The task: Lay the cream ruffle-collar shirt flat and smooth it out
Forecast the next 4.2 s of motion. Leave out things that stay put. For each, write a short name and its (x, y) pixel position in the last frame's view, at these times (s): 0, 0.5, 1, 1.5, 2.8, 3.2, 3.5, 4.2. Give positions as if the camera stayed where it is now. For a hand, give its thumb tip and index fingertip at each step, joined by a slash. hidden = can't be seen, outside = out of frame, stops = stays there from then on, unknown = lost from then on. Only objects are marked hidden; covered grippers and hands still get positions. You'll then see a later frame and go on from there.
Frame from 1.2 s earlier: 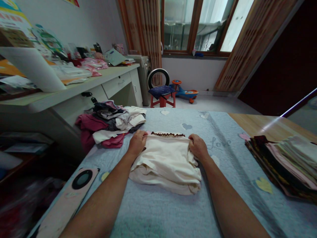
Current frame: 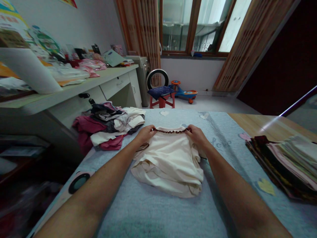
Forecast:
cream ruffle-collar shirt: (169, 159) (170, 156) (171, 154) (172, 154) (169, 163) stops
left hand: (156, 132)/(157, 132) (148, 138)/(149, 135) (144, 135)/(147, 128) (149, 162)/(150, 148) (131, 184)/(135, 174) (132, 186)/(132, 175) (136, 185)/(135, 174) (134, 187)/(134, 176)
right hand: (185, 131)/(185, 131) (194, 142)/(195, 141) (202, 135)/(203, 132) (200, 139)/(201, 134) (210, 190)/(205, 184) (210, 192)/(206, 187) (207, 195)/(202, 186) (210, 192)/(203, 189)

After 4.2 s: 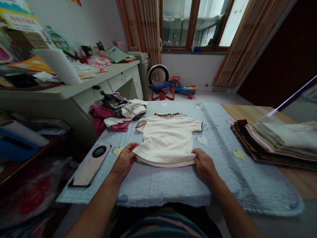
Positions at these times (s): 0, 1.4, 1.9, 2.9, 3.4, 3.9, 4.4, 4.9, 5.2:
left hand: (140, 149)/(139, 145) (135, 167)/(139, 161) (132, 163)/(136, 157) (134, 171)/(137, 169) (142, 144)/(141, 146) (141, 143)/(139, 140) (140, 153)/(141, 146) (139, 157)/(140, 157) (137, 151)/(139, 148)
right hand: (196, 158)/(191, 157) (203, 164)/(199, 159) (203, 169)/(194, 160) (204, 170)/(197, 166) (204, 172)/(198, 168) (202, 171)/(198, 168) (200, 169)/(198, 164) (205, 171)/(198, 165) (204, 164)/(197, 158)

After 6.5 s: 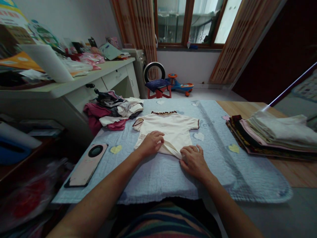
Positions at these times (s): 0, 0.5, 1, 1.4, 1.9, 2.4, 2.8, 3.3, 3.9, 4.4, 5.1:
cream ruffle-collar shirt: (166, 133) (165, 132) (165, 133) (165, 136) (165, 140) stops
left hand: (161, 144)/(164, 144) (163, 141)/(164, 142) (161, 147)/(162, 148) (159, 159)/(158, 161) (145, 166)/(148, 167) (157, 161)/(162, 159) (162, 161)/(166, 160) (163, 157)/(164, 158) (163, 156)/(165, 157) (166, 161)/(168, 162) (170, 170)/(169, 164)
right hand: (182, 160)/(180, 155) (185, 157)/(181, 149) (182, 156)/(178, 146) (188, 160)/(182, 160) (193, 166)/(188, 162) (185, 154)/(183, 148) (185, 151)/(184, 152) (184, 152)/(183, 152) (184, 148)/(183, 148) (193, 154)/(195, 157) (194, 155)/(194, 152)

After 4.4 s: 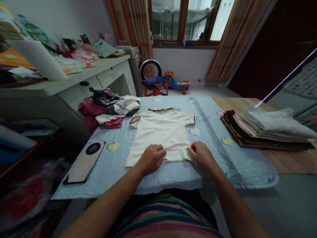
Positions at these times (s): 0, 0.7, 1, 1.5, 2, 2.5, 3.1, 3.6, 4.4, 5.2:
left hand: (163, 156)/(165, 157) (167, 163)/(166, 158) (167, 163)/(167, 161) (167, 159)/(169, 161) (164, 162)/(169, 161) (164, 162)/(169, 161) (164, 167)/(171, 164) (165, 168)/(173, 164) (165, 169)/(173, 165) (174, 160)/(178, 160)
right hand: (189, 148)/(191, 151) (190, 149)/(190, 146) (191, 150)/(190, 148) (191, 149)/(190, 147) (191, 153)/(190, 149) (191, 154)/(190, 149) (188, 151)/(184, 146) (176, 139)/(173, 138) (161, 147)/(156, 139) (176, 130)/(175, 130)

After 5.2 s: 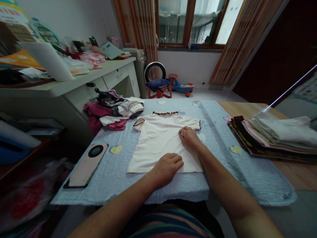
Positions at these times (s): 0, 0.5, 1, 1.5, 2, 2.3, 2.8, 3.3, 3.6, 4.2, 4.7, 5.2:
left hand: (179, 168)/(183, 168) (179, 169)/(185, 166) (181, 171)/(185, 169) (177, 169)/(184, 164) (173, 167)/(179, 162) (159, 135)/(160, 131) (159, 131)/(159, 132) (158, 129)/(159, 130) (172, 146)/(175, 141) (168, 152)/(172, 146) (159, 157)/(164, 152) (156, 164)/(160, 156)
right hand: (181, 135)/(179, 134) (185, 139)/(182, 137) (178, 142)/(176, 144) (178, 141)/(177, 141) (185, 145)/(179, 141) (178, 151)/(176, 148) (175, 157)/(173, 149) (174, 157)/(174, 148) (173, 156)/(175, 144) (180, 147)/(181, 138) (171, 158)/(167, 152) (171, 160)/(170, 149)

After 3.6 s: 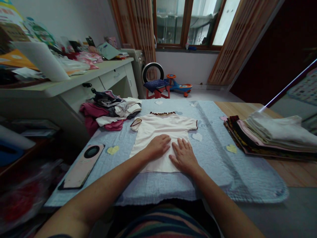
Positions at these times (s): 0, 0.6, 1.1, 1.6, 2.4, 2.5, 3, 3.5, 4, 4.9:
left hand: (169, 146)/(172, 141) (165, 152)/(169, 146) (156, 156)/(161, 152) (153, 164)/(157, 156) (162, 164)/(162, 166) (162, 164)/(162, 166) (165, 172)/(169, 171) (172, 170)/(173, 169) (179, 169)/(179, 170) (188, 173)/(186, 173)
right hand: (170, 156)/(173, 144) (177, 147)/(178, 138) (168, 158)/(164, 152) (168, 160)/(167, 149) (173, 175)/(171, 163) (174, 174)/(172, 165) (175, 164)/(173, 165) (185, 158)/(181, 156) (185, 158)/(182, 155) (187, 153)/(185, 150)

